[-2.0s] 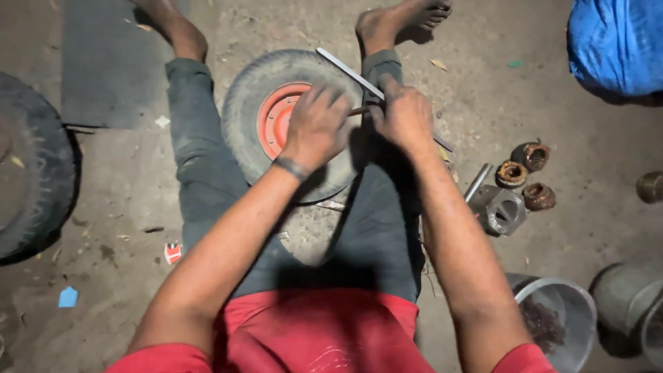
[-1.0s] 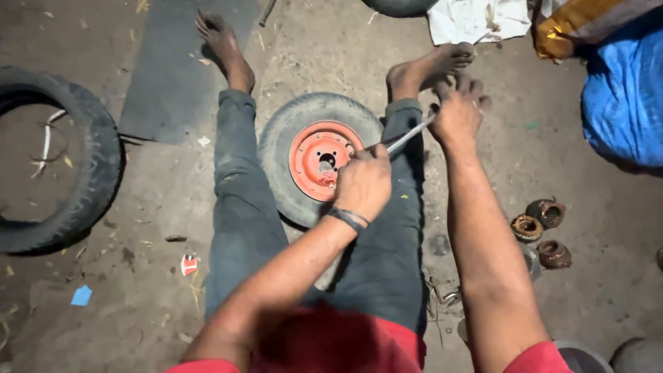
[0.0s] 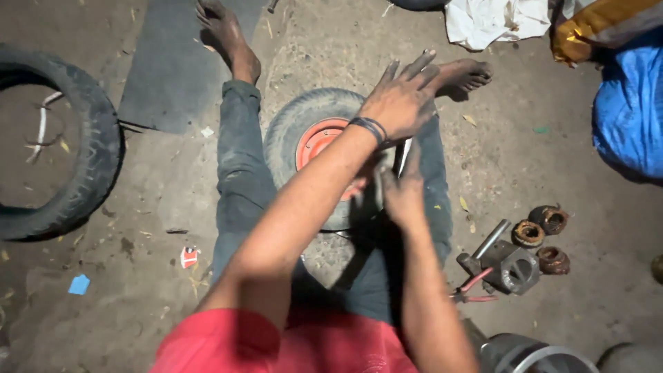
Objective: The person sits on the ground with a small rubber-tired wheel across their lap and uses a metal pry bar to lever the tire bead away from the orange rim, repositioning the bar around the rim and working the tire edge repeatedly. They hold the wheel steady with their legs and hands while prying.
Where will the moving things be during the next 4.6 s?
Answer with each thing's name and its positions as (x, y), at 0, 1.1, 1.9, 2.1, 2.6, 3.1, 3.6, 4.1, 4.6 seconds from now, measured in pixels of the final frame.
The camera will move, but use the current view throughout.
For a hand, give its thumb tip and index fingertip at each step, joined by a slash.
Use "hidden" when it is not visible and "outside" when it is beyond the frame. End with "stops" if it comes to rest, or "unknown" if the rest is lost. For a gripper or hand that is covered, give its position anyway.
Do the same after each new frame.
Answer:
metal T-handle wrench: (402, 150) (419, 130) (404, 144) (405, 124) (401, 122) (422, 126) (412, 123) (423, 128) (403, 134)
left hand: (435, 117)/(436, 93) (422, 187)/(423, 152) (386, 181)/(389, 141) (409, 156)/(420, 124) (380, 143)/(387, 115) (410, 168)/(417, 146) (377, 129)/(382, 99) (424, 164)/(423, 148) (387, 147)/(386, 130)
right hand: (387, 169)/(421, 130) (419, 143)/(418, 106) (403, 125)/(454, 108) (397, 139)/(400, 114) (420, 98)/(431, 78) (406, 133)/(410, 111) (430, 103)/(442, 91) (410, 138)/(417, 108) (436, 90)/(442, 84)

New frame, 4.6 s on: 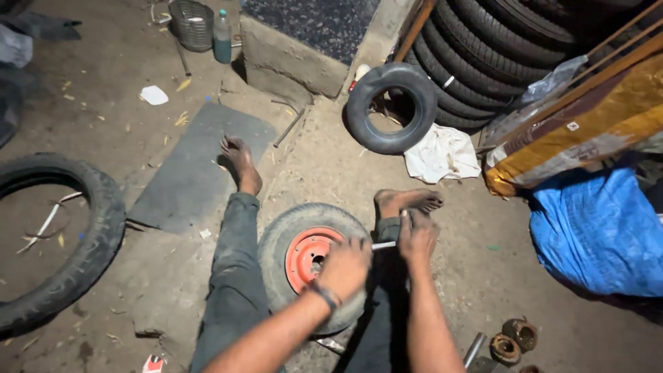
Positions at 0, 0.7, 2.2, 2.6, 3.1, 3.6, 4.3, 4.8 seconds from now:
metal T-handle wrench: (380, 246) (392, 237) (381, 245) (396, 246) (391, 241) (384, 241) (385, 262) (380, 248)
left hand: (367, 257)/(365, 241) (389, 234)/(400, 213) (362, 273)/(366, 244) (379, 256)/(389, 238) (374, 251)/(374, 238) (389, 246)/(386, 233) (369, 280)/(368, 251) (401, 224)/(396, 193)
right hand: (405, 211)/(409, 207) (389, 249)/(403, 225) (398, 217)/(428, 205) (382, 248)/(387, 227) (411, 224)/(414, 211) (372, 255)/(369, 237) (422, 229)/(456, 237) (376, 245)/(383, 230)

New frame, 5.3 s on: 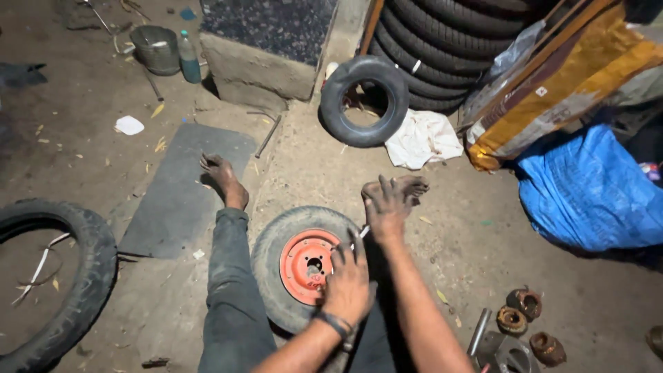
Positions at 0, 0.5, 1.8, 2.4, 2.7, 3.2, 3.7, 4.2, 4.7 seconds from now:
metal T-handle wrench: (363, 234) (370, 238) (397, 251) (403, 259) (392, 288) (395, 293) (421, 291) (411, 232) (380, 228)
left hand: (371, 282)/(353, 232) (384, 238)/(379, 214) (397, 264)/(397, 246) (402, 274)/(401, 264) (404, 286)/(405, 265) (380, 286)/(380, 269) (325, 305)/(326, 297) (326, 307)/(325, 294) (330, 271)/(326, 272)
right hand: (370, 204)/(373, 189) (374, 251)/(373, 235) (427, 231)/(435, 218) (401, 285)/(411, 287) (380, 299)/(387, 290) (392, 300)/(385, 280) (411, 295)/(416, 287) (401, 235)/(412, 237) (368, 234)/(387, 224)

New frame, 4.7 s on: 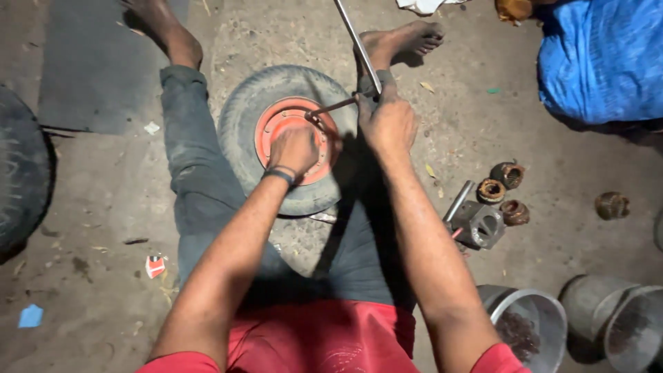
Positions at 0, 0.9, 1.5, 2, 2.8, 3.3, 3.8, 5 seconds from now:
metal T-handle wrench: (375, 91) (349, 90) (358, 98) (381, 85) (391, 83) (367, 84) (364, 78) (361, 82)
left hand: (314, 142)/(310, 143) (329, 106)/(310, 86) (331, 143)/(321, 117) (374, 70)/(368, 37) (420, 32)/(406, 29) (338, 122)/(333, 100) (377, 120)/(372, 97) (330, 48)/(335, 20)
right hand: (361, 99)/(384, 86) (382, 78)/(391, 68) (360, 85)/(395, 52) (366, 55)/(422, 32) (367, 129)/(392, 89) (410, 39)/(423, 7) (365, 94)/(356, 57) (344, 124)/(372, 82)

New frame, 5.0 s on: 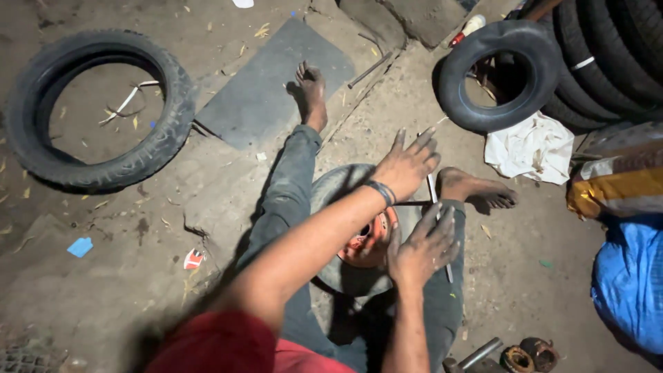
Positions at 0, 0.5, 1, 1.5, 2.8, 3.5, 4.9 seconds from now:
metal T-handle wrench: (433, 202) (432, 195) (426, 197) (432, 206) (423, 205) (428, 205) (414, 204)
left hand: (421, 167)/(434, 151) (403, 282)/(423, 250) (404, 165)/(415, 148) (403, 259)/(406, 228) (434, 163)/(430, 158) (400, 250)/(401, 228) (420, 162)/(421, 149)
right hand: (403, 226)/(442, 207) (420, 186)/(444, 157) (397, 215)/(427, 194) (426, 199)/(472, 182) (417, 205)/(427, 184) (419, 194)/(455, 164) (407, 218)/(425, 203)

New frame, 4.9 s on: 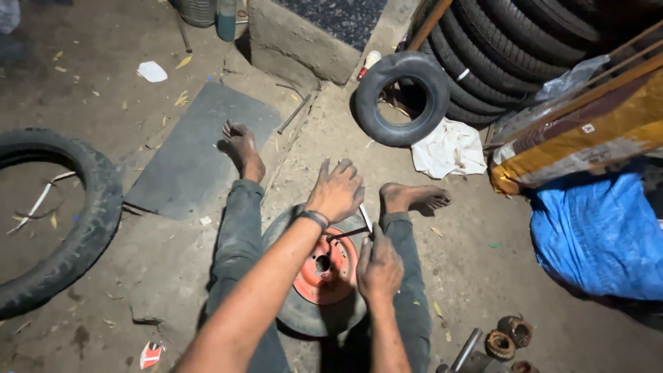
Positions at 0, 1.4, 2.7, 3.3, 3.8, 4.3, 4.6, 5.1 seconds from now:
metal T-handle wrench: (369, 228) (388, 231) (407, 286) (400, 300) (397, 285) (350, 251) (359, 209) (360, 230)
left hand: (362, 188)/(360, 177) (384, 248)/(369, 244) (382, 291)/(387, 284) (292, 254)/(291, 250) (300, 258)/(298, 250) (296, 255)/(295, 250) (301, 238)/(299, 231) (370, 193)/(365, 185)
right hand: (366, 244)/(378, 225) (417, 176)/(430, 174) (415, 288)/(418, 296) (393, 305)/(397, 292) (383, 281)/(389, 291) (341, 258)/(350, 249) (349, 217)/(363, 208) (337, 251)/(366, 239)

